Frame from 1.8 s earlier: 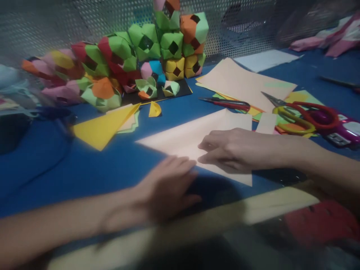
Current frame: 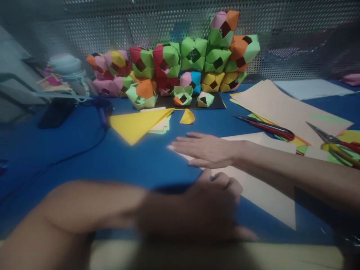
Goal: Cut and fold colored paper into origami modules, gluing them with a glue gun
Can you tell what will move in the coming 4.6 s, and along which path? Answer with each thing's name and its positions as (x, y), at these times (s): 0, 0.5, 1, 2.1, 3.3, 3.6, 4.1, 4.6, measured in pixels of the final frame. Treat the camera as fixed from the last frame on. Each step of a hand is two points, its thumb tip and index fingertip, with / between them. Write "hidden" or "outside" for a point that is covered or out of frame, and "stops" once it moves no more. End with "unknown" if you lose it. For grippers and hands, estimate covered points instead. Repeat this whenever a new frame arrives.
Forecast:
peach paper folded into a triangle: (252, 167) (252, 167) (251, 168) (253, 165) (240, 164) stops
left hand: (258, 243)/(227, 201) (257, 244)/(228, 199) (257, 243)/(229, 199) (174, 159)/(174, 156) (181, 163)/(175, 153) (187, 158)/(177, 153) (205, 164)/(197, 160) (187, 146)/(181, 150)
right hand: (187, 167)/(170, 148) (184, 151)/(170, 145) (184, 156)/(169, 147) (182, 156)/(170, 148) (231, 141)/(223, 123) (231, 147)/(226, 122) (226, 158)/(220, 135) (246, 140)/(241, 136)

